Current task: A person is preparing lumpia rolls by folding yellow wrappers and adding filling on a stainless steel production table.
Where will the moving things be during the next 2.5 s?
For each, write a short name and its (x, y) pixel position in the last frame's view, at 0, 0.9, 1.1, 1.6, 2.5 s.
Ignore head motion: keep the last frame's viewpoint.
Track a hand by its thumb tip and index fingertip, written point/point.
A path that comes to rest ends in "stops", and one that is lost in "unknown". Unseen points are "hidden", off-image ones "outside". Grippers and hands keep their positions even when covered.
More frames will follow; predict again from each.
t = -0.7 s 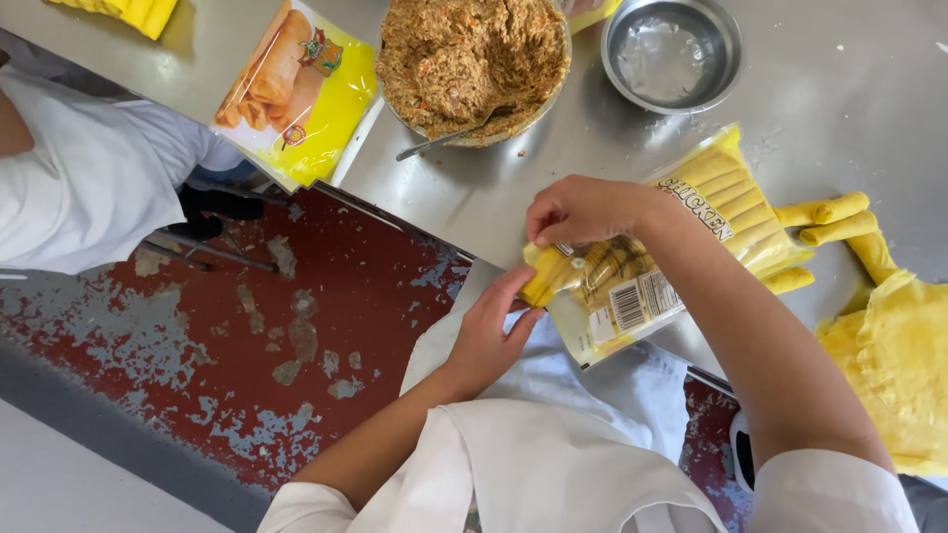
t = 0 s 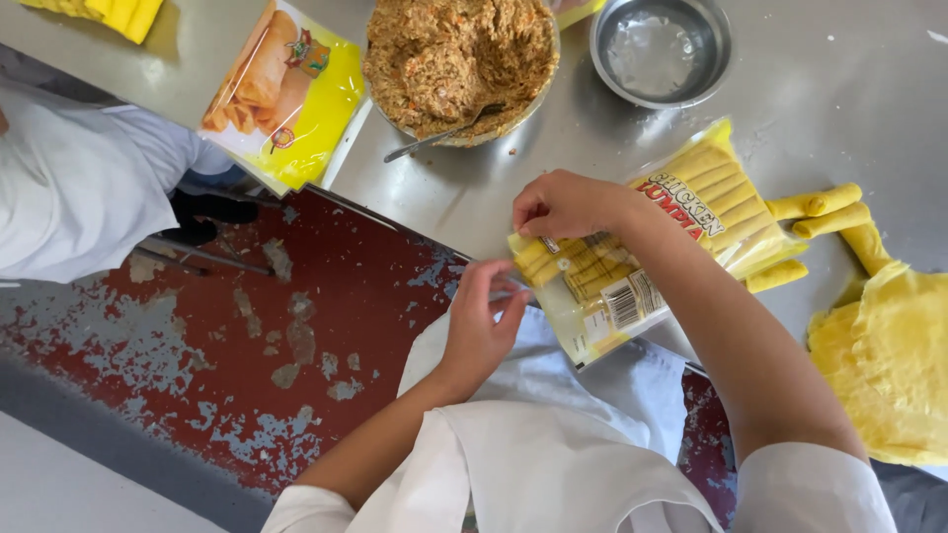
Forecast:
small bunch of yellow lumpia rolls: (541, 261) (563, 253) (566, 253) (569, 258) hidden
left hand: (528, 293)/(515, 262) (545, 279)/(546, 261) (547, 282)/(550, 267) (552, 289)/(551, 257) (591, 280)/(598, 262)

